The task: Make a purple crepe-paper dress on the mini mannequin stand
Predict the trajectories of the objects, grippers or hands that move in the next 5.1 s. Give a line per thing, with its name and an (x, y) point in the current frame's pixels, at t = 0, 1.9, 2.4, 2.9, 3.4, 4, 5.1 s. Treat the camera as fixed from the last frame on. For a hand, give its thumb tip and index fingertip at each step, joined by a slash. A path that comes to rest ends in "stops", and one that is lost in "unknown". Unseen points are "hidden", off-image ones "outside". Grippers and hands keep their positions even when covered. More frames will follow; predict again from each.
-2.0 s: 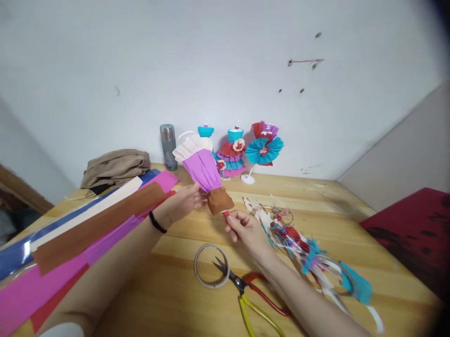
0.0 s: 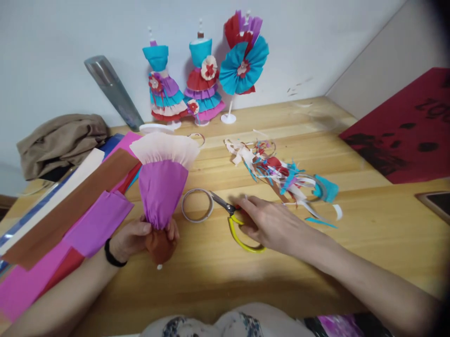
mini mannequin in purple crepe-paper dress: (162, 190) (176, 185) (176, 184) (178, 185) (179, 184) stops
scissors with yellow and red handles: (234, 213) (252, 161) (250, 158) (250, 159) (249, 162) (250, 161) (261, 160)
left hand: (148, 229)/(168, 234) (156, 219)/(172, 230) (157, 218)/(173, 227) (158, 219)/(172, 227) (160, 219)/(173, 229) (160, 218)/(174, 225) (158, 217)/(174, 218)
right hand: (248, 222)/(231, 202) (247, 189)/(228, 171) (246, 185)/(232, 168) (244, 185)/(233, 170) (240, 183)/(228, 171) (237, 179)/(243, 177) (244, 181)/(244, 176)

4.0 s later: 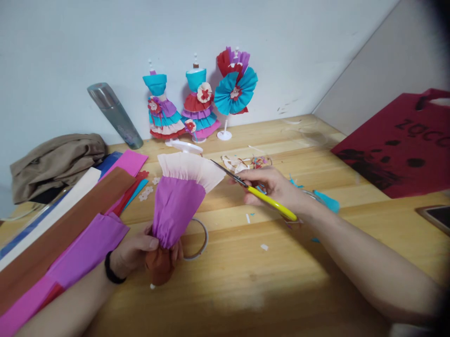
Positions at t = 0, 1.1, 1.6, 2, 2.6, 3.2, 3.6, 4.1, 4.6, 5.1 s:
mini mannequin in purple crepe-paper dress: (176, 206) (175, 204) (175, 204) (175, 204) (173, 204) (176, 206) (178, 207) (180, 210) stops
left hand: (157, 246)/(173, 253) (156, 245)/(172, 245) (157, 246)/(170, 245) (156, 246)/(173, 244) (156, 244)/(171, 244) (155, 247)/(171, 244) (155, 247)/(165, 250) (153, 250)/(171, 250) (154, 252)/(169, 258) (155, 251)/(169, 259)
right hand: (238, 203)/(244, 198) (246, 206)/(244, 198) (243, 208)/(251, 197) (237, 205)/(252, 196) (235, 202)/(253, 195) (243, 206)/(244, 200) (246, 204)/(250, 199) stops

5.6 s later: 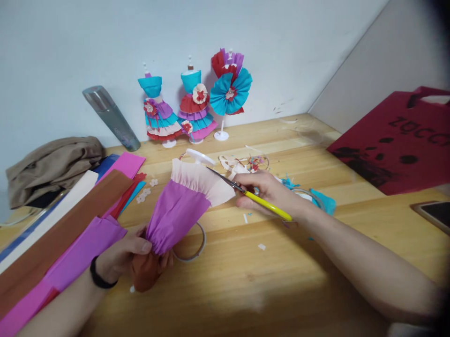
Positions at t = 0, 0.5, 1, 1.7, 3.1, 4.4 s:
mini mannequin in purple crepe-paper dress: (178, 210) (174, 207) (176, 209) (180, 211) (179, 210) (152, 194)
scissors with yellow and red handles: (247, 193) (246, 191) (248, 194) (246, 197) (245, 193) (241, 184)
left hand: (150, 252)/(157, 263) (151, 249)/(162, 252) (154, 252)/(161, 253) (159, 252)/(168, 252) (159, 252)/(165, 253) (128, 230)/(143, 243)
right hand: (230, 204)/(247, 200) (228, 204)/(246, 197) (235, 207)/(240, 197) (226, 208)/(234, 195) (225, 201)/(247, 195) (234, 190)/(223, 186)

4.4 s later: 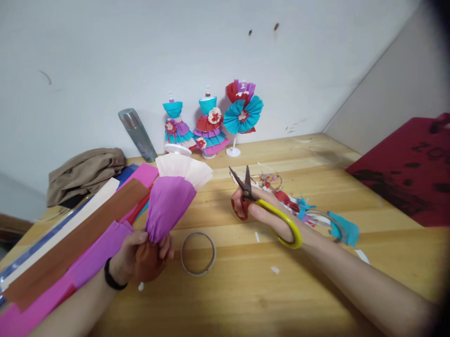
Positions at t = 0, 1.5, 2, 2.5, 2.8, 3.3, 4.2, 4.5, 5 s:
mini mannequin in purple crepe-paper dress: (169, 202) hidden (181, 212) (172, 205) (172, 206) (174, 204) (172, 185) (176, 185) (183, 189)
scissors with yellow and red handles: (253, 199) (254, 209) (252, 208) (255, 196) (253, 197) (252, 201) (255, 196) (254, 204) (250, 211)
right hand: (247, 204)/(236, 201) (236, 215)/(239, 211) (233, 214)/(245, 214) (239, 198)/(241, 198) (239, 199)/(237, 199) (237, 203)/(232, 202) (238, 198)/(239, 196) (242, 207)/(236, 203) (235, 209)/(236, 210)

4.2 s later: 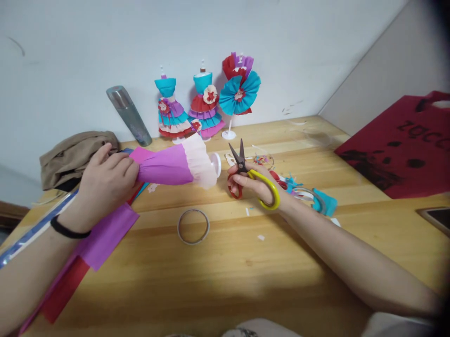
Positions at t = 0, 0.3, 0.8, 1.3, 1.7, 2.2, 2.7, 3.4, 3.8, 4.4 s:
mini mannequin in purple crepe-paper dress: (167, 166) (171, 165) (178, 170) (184, 172) (186, 174) (186, 175) (186, 174) (183, 170) (182, 167) hidden
scissors with yellow and red handles: (247, 173) (245, 180) (241, 186) (243, 184) stops
left hand: (143, 173)/(135, 173) (146, 178)/(138, 179) (154, 182)/(147, 186) (159, 186)/(151, 192) (161, 188)/(151, 196) (161, 189)/(154, 194) (161, 188)/(153, 195) (158, 183)/(150, 189) (157, 181)/(149, 185) unknown
right hand: (230, 176)/(231, 175) (234, 183)/(228, 181) (227, 185)/(228, 188) (227, 182)/(228, 185) (226, 181)/(229, 183) (226, 181)/(229, 183) (226, 181)/(230, 185) (227, 179)/(234, 187) (228, 178)/(237, 191) (229, 177)/(231, 187)

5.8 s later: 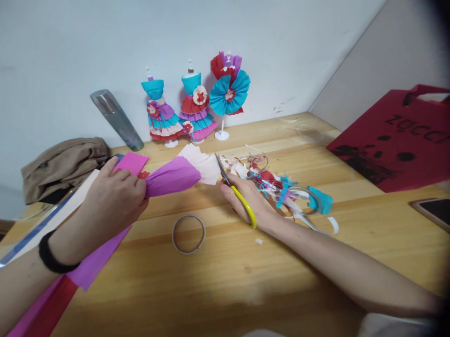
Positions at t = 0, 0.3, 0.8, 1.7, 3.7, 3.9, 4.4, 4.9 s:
mini mannequin in purple crepe-paper dress: (174, 175) (174, 175) (171, 175) (178, 181) (159, 154) (153, 157) (141, 153) (125, 142)
scissors with yellow and red handles: (233, 187) (233, 187) (234, 187) (233, 187) (236, 188) (229, 206) (221, 231) (221, 238)
left hand: (146, 190)/(137, 194) (146, 190)/(136, 194) (144, 191)/(135, 197) (153, 199)/(144, 206) (123, 165)/(136, 163) (115, 156)/(130, 154) (110, 144)/(111, 132) (135, 176)/(143, 176)
right hand: (218, 184)/(225, 193) (218, 185)/(224, 193) (220, 184)/(225, 192) (219, 185)/(224, 190) (227, 184)/(225, 198) (214, 206)/(219, 211) (207, 247)/(213, 228) (208, 261)/(216, 236)

